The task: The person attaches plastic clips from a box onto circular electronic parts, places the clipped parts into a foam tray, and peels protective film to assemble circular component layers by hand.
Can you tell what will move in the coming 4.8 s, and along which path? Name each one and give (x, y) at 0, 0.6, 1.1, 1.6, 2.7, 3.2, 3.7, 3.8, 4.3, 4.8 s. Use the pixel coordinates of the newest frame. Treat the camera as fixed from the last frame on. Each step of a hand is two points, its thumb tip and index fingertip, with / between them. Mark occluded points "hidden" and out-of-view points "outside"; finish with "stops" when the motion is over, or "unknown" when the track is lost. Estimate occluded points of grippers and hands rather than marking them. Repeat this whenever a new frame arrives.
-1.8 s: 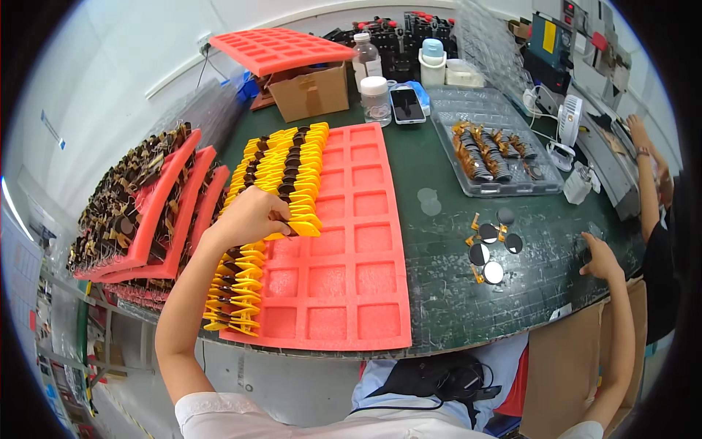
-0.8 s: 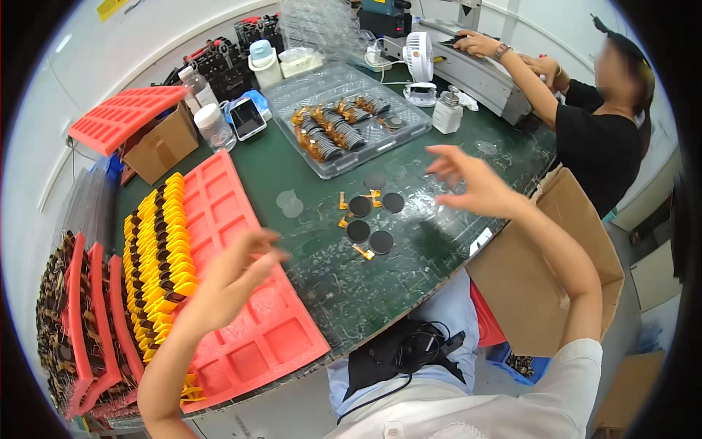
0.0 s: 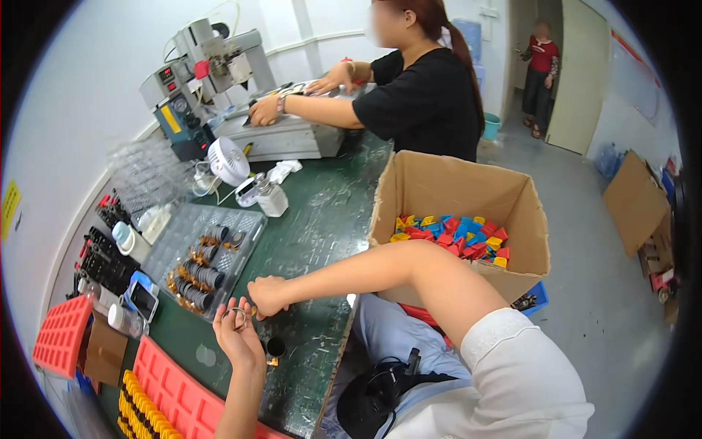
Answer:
thin black ring: (235, 319) (261, 307) (278, 307) (277, 308) (278, 311) (138, 314) (155, 320) (167, 315) (228, 290) (375, 221)
round display with ribbon cable: (278, 290) (284, 277) (276, 299) (279, 308) (278, 311) (138, 314) (155, 320) (167, 315) (228, 290) (375, 221)
clear round film: (208, 358) (208, 358) (208, 358) (208, 358) (208, 358) (208, 358) (217, 337) (220, 331) (235, 299) (375, 221)
left hand: (227, 311)/(222, 303) (282, 311)/(257, 293) (296, 316)/(274, 293) (299, 316)/(272, 298) (284, 318)/(274, 301) (144, 313)/(133, 308) (148, 309)/(146, 311) (150, 307)/(150, 310) (216, 285)/(227, 272) (359, 212)/(377, 209)
right hand: (259, 320)/(260, 296) (286, 275)/(281, 273) (287, 290)/(286, 285) (290, 299)/(291, 293) (291, 314)/(304, 310) (200, 336)/(200, 330) (215, 351)/(211, 349) (215, 351)/(209, 351) (249, 305)/(246, 301) (380, 220)/(381, 213)

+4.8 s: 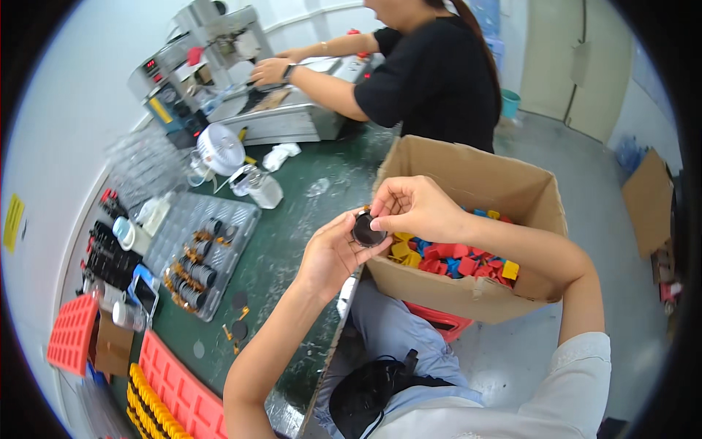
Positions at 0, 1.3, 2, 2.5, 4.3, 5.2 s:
thin black ring: (369, 228) (414, 205) (427, 201) (425, 203) (438, 204) (436, 203)
round display with ribbon cable: (369, 228) (420, 202) (431, 199) (429, 201) (441, 201) (440, 201)
yellow plastic clip: hidden hidden (445, 197) (442, 200) (423, 220) (423, 218)
left hand: (352, 216)/(373, 210) (420, 196)/(417, 199) (433, 198)/(432, 195) (431, 201)/(429, 198) (440, 208)/(437, 204) (441, 207)/(437, 202)
right hand: (375, 227)/(377, 218) (480, 264)/(477, 260) (448, 191)/(446, 192) (446, 194)/(443, 194) (452, 186)/(446, 184) (449, 184)/(445, 181)

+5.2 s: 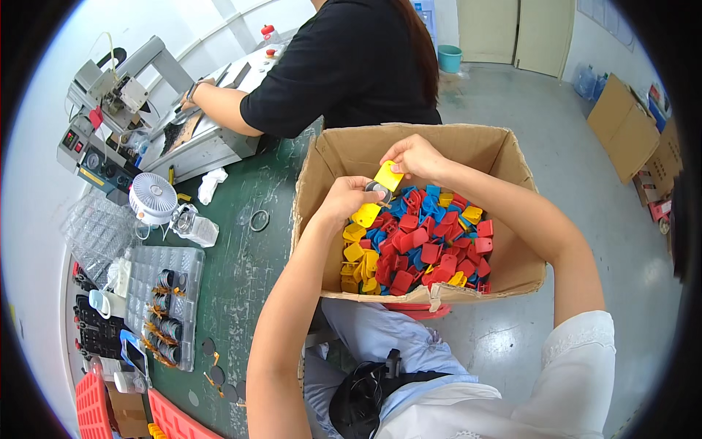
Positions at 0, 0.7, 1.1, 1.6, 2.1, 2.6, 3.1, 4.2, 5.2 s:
thin black ring: (377, 193) (223, 255) hidden hidden hidden hidden hidden hidden hidden
round display with ribbon cable: (377, 193) (220, 257) outside outside outside outside outside stops
thin black ring: (259, 221) (259, 221) (259, 221) (259, 221) (259, 221) (259, 221) (278, 196) (260, 379) (237, 378)
round display with ribbon cable: (208, 347) (208, 347) (208, 347) (208, 347) (208, 347) (208, 347) (208, 347) (208, 347) (228, 386)
yellow plastic clip: (366, 214) (223, 291) hidden hidden hidden hidden hidden hidden hidden
yellow plastic clip: (388, 176) (224, 225) outside outside outside outside outside stops
left hand: (383, 197)/(379, 192) (227, 260)/(228, 253) outside outside outside outside outside/(262, 430) (250, 402)/(243, 364) (247, 389)/(213, 379)
right hand: (388, 168)/(382, 166) (387, 145)/(372, 132) (333, 143)/(319, 137) (229, 241)/(217, 240) (229, 252)/(223, 252) (237, 235)/(232, 234) (279, 211)/(260, 174) (210, 349)/(206, 342) (224, 382)/(225, 376)

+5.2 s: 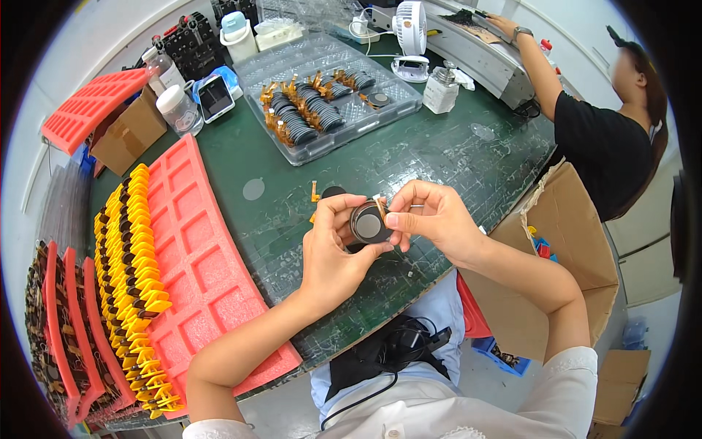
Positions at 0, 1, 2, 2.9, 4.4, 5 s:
thin black ring: (367, 223) (369, 226) (284, 158) (320, 191) hidden (538, 203)
round display with ribbon cable: (370, 224) (369, 226) (285, 157) (320, 191) hidden (534, 202)
clear round film: (253, 189) (253, 189) hidden (366, 161) hidden hidden
left hand: (389, 246)/(361, 202) (388, 246)/(364, 206) (274, 159)/(280, 147) (313, 162)/(329, 167) (563, 198)/(554, 196) (549, 206)/(546, 199)
right hand: (392, 218)/(394, 213) (389, 222)/(396, 216) (288, 166)/(312, 174) (368, 162)/(366, 158) (497, 243)/(499, 229) (544, 224)/(542, 216)

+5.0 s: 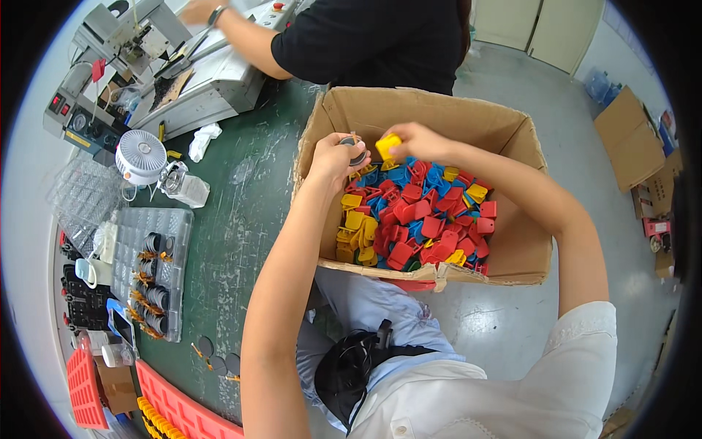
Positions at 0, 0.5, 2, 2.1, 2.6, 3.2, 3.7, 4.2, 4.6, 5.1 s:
thin black ring: (353, 151) (356, 150) (361, 137) (365, 137) (382, 147) (385, 152) hidden hidden hidden hidden
round display with ribbon cable: (353, 151) (356, 150) (361, 137) (365, 136) (382, 146) (385, 152) (367, 123) outside outside outside
yellow plastic clip: (388, 146) (379, 142) (368, 162) (363, 161) (376, 173) (378, 177) (363, 154) hidden hidden hidden
yellow plastic clip: hidden hidden hidden hidden (405, 126) (396, 131) (376, 97) outside outside outside
left hand: (364, 142)/(359, 137) (362, 146)/(359, 140) (368, 140)/(362, 132) (374, 136)/(369, 129) (392, 151)/(389, 147) (392, 158)/(390, 152) (372, 128)/(370, 125) outside outside outside
right hand: (387, 153)/(382, 144) (379, 138)/(371, 141) (355, 209)/(345, 209) (361, 201)/(354, 198) (407, 114)/(401, 118) (398, 116)/(394, 119) (425, 79)/(391, 85) (377, 114)/(354, 116) (218, 261)/(222, 251) (268, 336)/(251, 308)

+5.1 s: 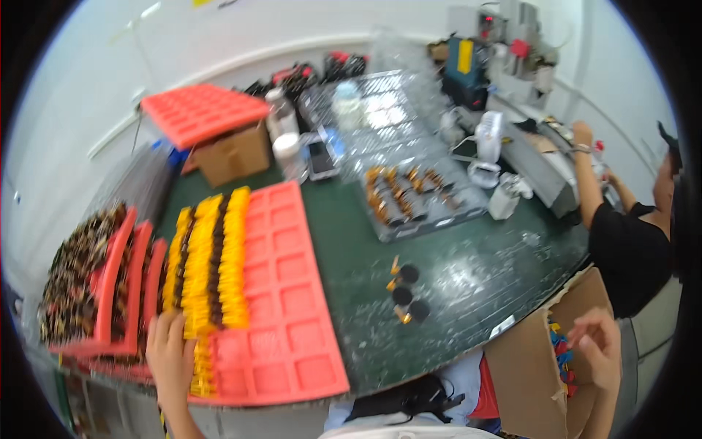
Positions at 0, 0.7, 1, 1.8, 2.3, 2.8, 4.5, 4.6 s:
stack of round displays: (410, 204) (410, 204) (416, 205) (414, 204) (464, 205) (469, 294) (451, 326) (452, 325)
left hand: (190, 344)/(182, 322) (395, 230)/(395, 196) (420, 183)/(418, 157) outside (442, 274)/(449, 248) (446, 298)/(460, 261) (430, 343)/(454, 308) (433, 341)/(453, 308)
right hand: (582, 339)/(581, 323) (444, 237)/(435, 199) (428, 224)/(411, 195) (427, 224)/(412, 191) (460, 215)/(462, 205) (470, 295)/(457, 295) (446, 346)/(457, 297) (446, 347)/(456, 299)

